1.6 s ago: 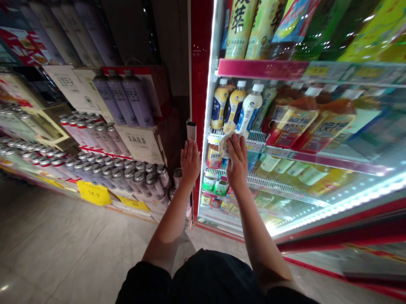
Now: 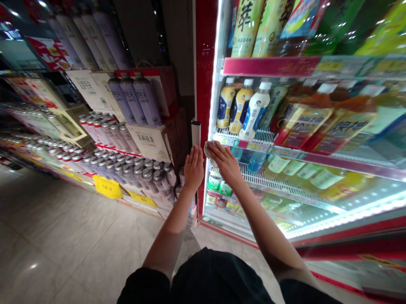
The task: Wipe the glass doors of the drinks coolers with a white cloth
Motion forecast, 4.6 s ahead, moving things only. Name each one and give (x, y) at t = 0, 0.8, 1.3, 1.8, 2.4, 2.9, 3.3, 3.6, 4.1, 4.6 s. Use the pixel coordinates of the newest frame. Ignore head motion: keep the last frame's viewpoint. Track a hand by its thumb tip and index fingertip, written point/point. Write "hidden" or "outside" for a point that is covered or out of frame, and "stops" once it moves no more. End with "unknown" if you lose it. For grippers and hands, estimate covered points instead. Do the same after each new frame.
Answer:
small white cloth: (208, 149) (214, 151) (225, 151) (237, 153) (246, 160) (250, 162) (254, 162) (268, 162) (275, 163) (291, 165)
left hand: (201, 160)/(200, 146) (201, 165)/(200, 151) (217, 167)/(218, 152) (227, 166)/(230, 152) (231, 168)/(235, 152) (230, 168)/(234, 152) (240, 171)/(239, 154) (254, 174)/(255, 158) (255, 175)/(253, 157) (259, 175)/(255, 159)
right hand: (220, 160)/(206, 148) (225, 161)/(211, 147) (235, 164)/(223, 149) (244, 166)/(234, 151) (254, 172)/(246, 157) (258, 174)/(250, 159) (264, 174)/(256, 160) (276, 173)/(271, 158) (282, 175)/(277, 159) (297, 176)/(297, 159)

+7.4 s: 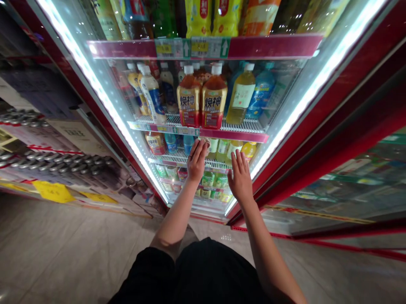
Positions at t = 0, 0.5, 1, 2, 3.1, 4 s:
small white cloth: (205, 144) (217, 150) (228, 150) (251, 151) (283, 154) (279, 157)
left hand: (203, 153)/(206, 144) (214, 156)/(220, 147) (223, 158)/(230, 149) (241, 159)/(254, 151) (271, 161)/(289, 153) (273, 166)/(277, 157)
right hand: (231, 169)/(234, 154) (235, 171)/(236, 154) (251, 174)/(257, 156) (271, 174)/(283, 159) (288, 182)/(295, 166) (285, 185)/(286, 167)

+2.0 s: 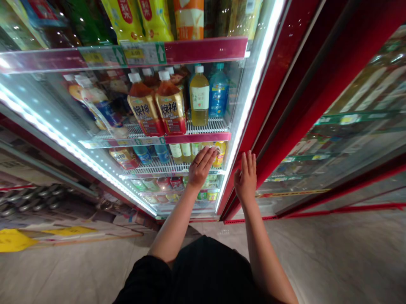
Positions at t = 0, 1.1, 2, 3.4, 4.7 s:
small white cloth: (216, 152) (244, 150) (245, 152) (244, 150) (246, 146)
left hand: (209, 160)/(217, 152) (236, 157)/(247, 148) (241, 161)/(243, 152) (236, 159)/(246, 147) (236, 157)/(249, 146)
right hand: (240, 170)/(245, 154) (255, 174)/(256, 159) (254, 177)/(250, 161) (254, 179)/(246, 163) (252, 179)/(249, 163)

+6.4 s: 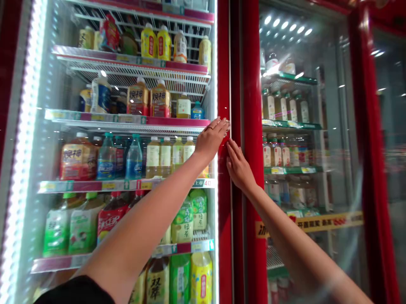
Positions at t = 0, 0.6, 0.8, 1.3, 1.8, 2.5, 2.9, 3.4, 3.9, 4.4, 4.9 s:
small white cloth: (226, 126) (229, 133) (219, 127) (217, 120) (216, 122) (212, 128) (205, 128) (197, 125) (198, 126) (190, 124) (186, 123)
left hand: (218, 134)/(230, 124) (220, 139)/(230, 131) (214, 135)/(223, 127) (212, 128)/(222, 120) (208, 128)/(220, 122) (204, 134)/(216, 126) (196, 135)/(209, 126) (187, 135)/(201, 124) (187, 135)/(202, 125) (178, 134)/(195, 122) (172, 132)/(190, 119)
right hand: (227, 158)/(224, 141) (226, 159)/(224, 143) (226, 161)/(224, 143) (227, 161)/(224, 144) (226, 160)/(224, 142) (208, 161)/(213, 142) (207, 161)/(213, 143) (195, 158)/(199, 139) (193, 158)/(196, 139) (190, 161)/(190, 143) (189, 163)/(186, 146)

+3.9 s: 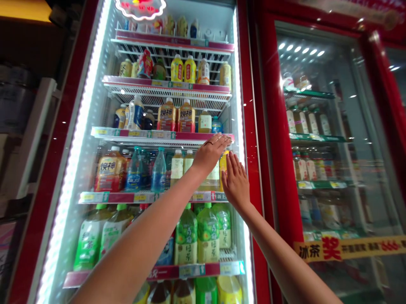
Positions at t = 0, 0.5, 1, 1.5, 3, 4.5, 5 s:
small white cloth: (227, 140) (221, 138) (217, 138) (203, 135) (175, 140) (170, 139) (170, 139)
left hand: (217, 148)/(231, 139) (208, 147)/(225, 136) (203, 146)/(220, 134) (191, 146)/(207, 132) (165, 151)/(177, 133) (159, 149)/(173, 136) (158, 148)/(173, 135)
right hand: (222, 171)/(228, 153) (220, 174)/(223, 157) (219, 176)/(219, 160) (218, 177)/(214, 160) (193, 168)/(194, 149) (169, 165)/(171, 143) (169, 166)/(171, 145)

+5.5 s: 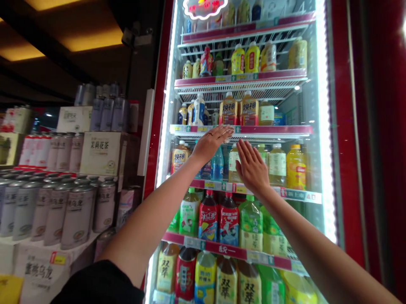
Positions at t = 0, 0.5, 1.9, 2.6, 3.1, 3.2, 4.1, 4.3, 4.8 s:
small white cloth: (230, 132) (212, 126) (194, 124) (195, 132) (172, 126) (169, 128) (177, 138) (170, 134) (168, 138)
left hand: (216, 140)/(232, 129) (202, 136)/(216, 122) (184, 134)/(197, 120) (182, 142)/(197, 131) (167, 135)/(174, 118) (165, 137)/(171, 120) (170, 150)/(175, 129) (166, 147)/(170, 127) (163, 150)/(168, 131)
right hand: (236, 161)/(239, 141) (218, 157)/(216, 137) (199, 160)/(195, 142) (200, 161)/(196, 143) (199, 162)/(197, 144) (199, 162)/(197, 144) stops

